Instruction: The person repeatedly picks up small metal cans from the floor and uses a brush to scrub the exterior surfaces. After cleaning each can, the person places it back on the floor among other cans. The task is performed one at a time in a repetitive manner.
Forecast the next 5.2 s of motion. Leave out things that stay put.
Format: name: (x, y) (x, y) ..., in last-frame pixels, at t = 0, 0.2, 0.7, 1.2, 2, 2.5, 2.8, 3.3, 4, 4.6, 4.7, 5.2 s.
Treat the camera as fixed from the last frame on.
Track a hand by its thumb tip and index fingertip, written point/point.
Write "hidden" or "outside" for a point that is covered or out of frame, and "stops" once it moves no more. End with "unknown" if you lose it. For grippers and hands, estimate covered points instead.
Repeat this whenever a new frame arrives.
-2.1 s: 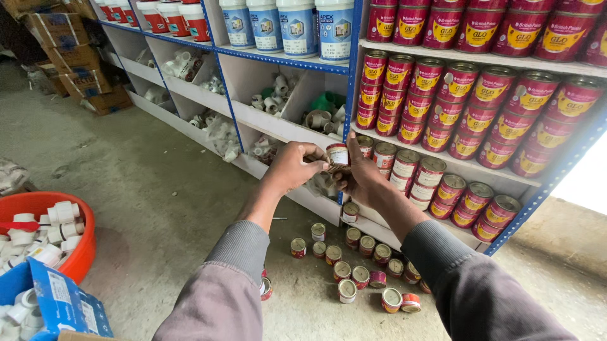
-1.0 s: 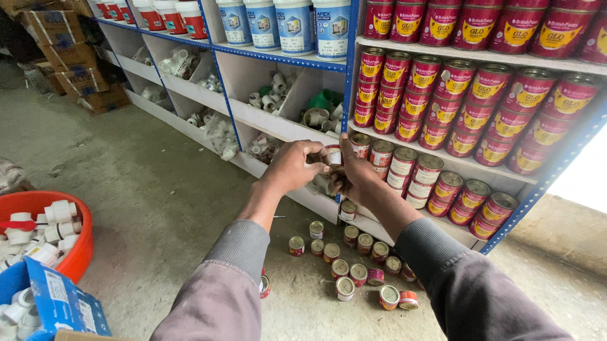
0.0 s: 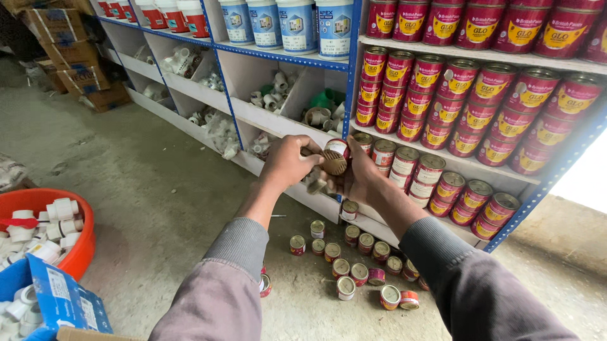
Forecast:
small red paint can with cardboard stuck to its base: (336, 154) (334, 153) (334, 148) (332, 149) (338, 148) (341, 146) (338, 149) (337, 146) (346, 147) (343, 141) (341, 139) (351, 145)
left hand: (322, 156)/(321, 153) (316, 151)/(316, 150) (316, 146)/(316, 148) (316, 145)/(317, 145) (317, 149)/(317, 145) (323, 140)/(323, 140) (327, 152)/(326, 151) (323, 149)/(321, 152) (325, 143)/(326, 141) (327, 140)/(326, 140) (324, 141)/(322, 140) (339, 134)/(338, 138)
right hand: (349, 136)/(324, 163) (344, 136)/(324, 159) (349, 130)/(321, 151) (351, 130)/(327, 150) (359, 131)/(329, 148) (360, 125)/(329, 148) (352, 123)/(326, 154) (349, 124)/(329, 153) (368, 130)/(338, 151) (365, 127)/(336, 147) (362, 124)/(338, 147) (372, 129)/(345, 150)

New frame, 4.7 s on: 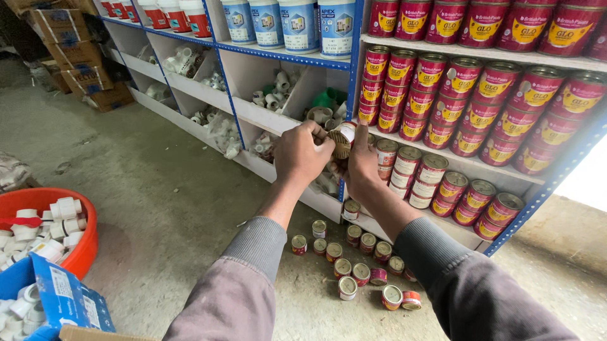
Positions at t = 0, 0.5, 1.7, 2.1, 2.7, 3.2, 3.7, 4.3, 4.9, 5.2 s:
left hand: (326, 140)/(324, 139) (341, 133)/(340, 138) (331, 156)/(330, 152) (326, 156)/(325, 155) (332, 153)/(328, 159) (330, 145)/(328, 143) (328, 142)/(327, 141) (325, 143)/(323, 143) (339, 148)/(338, 137) (343, 148)/(342, 136)
right hand: (364, 123)/(340, 146) (375, 128)/(347, 149) (346, 124)/(338, 149) (343, 127)/(337, 151) (352, 127)/(345, 150) (361, 127)/(343, 150) (360, 123)/(337, 145) (369, 129)/(340, 145) stops

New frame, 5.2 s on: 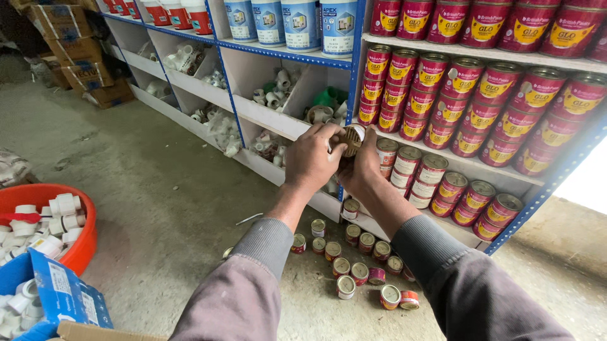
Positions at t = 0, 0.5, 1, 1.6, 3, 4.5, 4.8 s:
small red paint can with cardboard stuck to its base: (351, 138) (351, 139) (346, 139) (346, 139) (294, 143) stops
paintbrush with red-brown handle: hidden hidden hidden hidden (367, 121) (341, 130) (339, 133)
left hand: (344, 147)/(343, 135) (343, 147)/(341, 134) (337, 141)/(336, 138) (335, 144)/(336, 142) (303, 154)/(287, 136) (298, 143)/(285, 134) (301, 152)/(288, 136)
right hand: (372, 126)/(343, 135) (371, 125)/(343, 138) (368, 123)/(338, 143) (367, 125)/(339, 145) (356, 107)/(348, 119) (340, 114)/(331, 119) (337, 119)/(330, 124)

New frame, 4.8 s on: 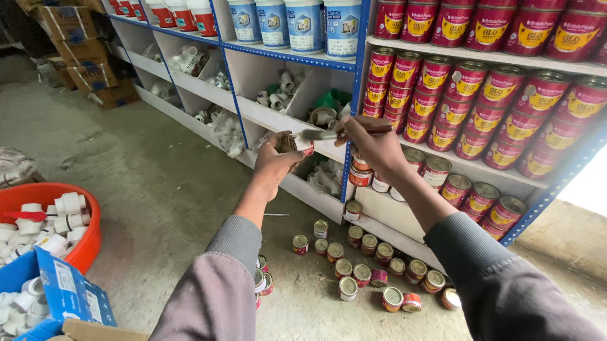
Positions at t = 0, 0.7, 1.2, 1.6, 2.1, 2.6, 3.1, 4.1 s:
small red paint can with cardboard stuck to its base: (299, 145) (298, 143) (298, 145) (293, 141) (285, 139) (280, 138) (283, 140) (296, 146)
paintbrush with red-brown handle: (343, 134) (337, 126) (337, 133) (328, 140) (327, 142) (339, 126) (349, 119) (326, 128)
left hand: (305, 152)/(292, 136) (304, 152)/(292, 136) (295, 132)/(294, 139) (282, 129)/(293, 151) (270, 129)/(285, 149) (263, 133)/(283, 148) (269, 130)/(286, 145) (278, 134)/(295, 151)
right hand: (341, 119)/(334, 124) (341, 121)/(341, 137) (337, 117)/(326, 118) (328, 126)/(319, 134) (325, 132)/(321, 142) (338, 121)/(331, 128) (350, 105)/(340, 115) (321, 116)/(323, 138)

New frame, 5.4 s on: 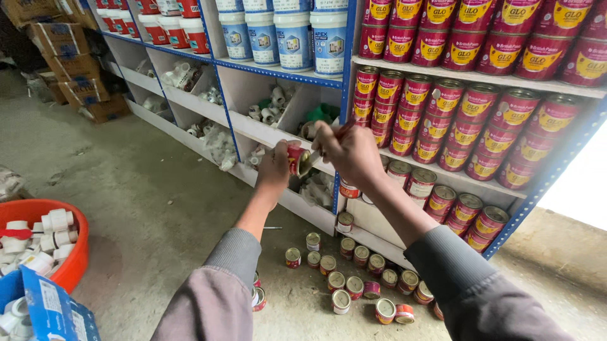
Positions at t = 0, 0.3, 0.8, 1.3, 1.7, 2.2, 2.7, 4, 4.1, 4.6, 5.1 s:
small red paint can with cardboard stuck to its base: (298, 160) (297, 159) (295, 158) (295, 157) (301, 158) (305, 163) (295, 160) (293, 151) (296, 153) (311, 158) (282, 180)
paintbrush with red-brown handle: (324, 147) (316, 146) (328, 144) (354, 128) (356, 134) (340, 156) (338, 146) (350, 132) (345, 133) (339, 148) (300, 172)
left hand: (287, 141)/(300, 149) (285, 143)/(297, 154) (278, 145)/(293, 159) (275, 145)/(294, 162) (285, 144)/(299, 161) (295, 146)/(302, 167) (279, 149)/(293, 165) (307, 157)/(280, 135) (309, 162)/(287, 134) (310, 146)/(290, 140) (275, 168)/(277, 175)
right hand: (323, 118)/(320, 149) (311, 129)/(330, 154) (323, 123)/(323, 149) (350, 108)/(341, 132) (365, 112)/(348, 126) (345, 123)/(335, 141) (329, 124)/(334, 152) (343, 123)/(336, 134) (345, 115)/(337, 128) (332, 135)/(327, 138) (277, 181)/(296, 170)

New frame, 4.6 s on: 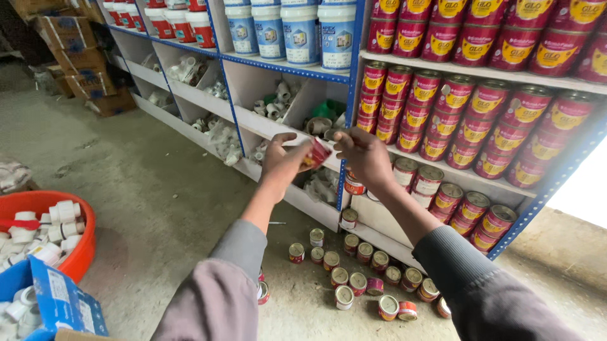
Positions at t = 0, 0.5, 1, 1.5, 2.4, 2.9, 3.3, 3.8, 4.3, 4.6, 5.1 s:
small red paint can with cardboard stuck to its base: (316, 153) (287, 176) (277, 252) (281, 270) (275, 277) stops
small red paint can: (339, 278) (339, 278) (339, 278) (339, 278) (335, 274) (314, 203) (318, 168) (278, 170) (291, 173) (293, 172) (298, 171)
paintbrush with red-brown handle: (345, 144) (305, 168) (285, 233) (289, 258) (354, 260) (331, 191) (347, 165) (328, 155) (323, 162) (327, 174) (335, 166)
left hand: (315, 141)/(296, 135) (280, 164)/(281, 170) (271, 248)/(270, 248) (275, 274)/(273, 272) (323, 278)/(325, 274) (323, 211)/(319, 189) (313, 164)/(311, 168) (269, 158)/(277, 174) (282, 159)/(288, 176) (288, 158)/(290, 175) (292, 156)/(294, 173)
right hand: (338, 131)/(333, 134) (282, 176)/(301, 166) (274, 257)/(279, 246) (284, 275)/(281, 267) (337, 281)/(343, 270) (319, 196)/(329, 200) (324, 157)/(333, 167) (330, 133)/(325, 155) (316, 153)/(314, 165) (321, 160)/(335, 177) (319, 156)/(330, 184)

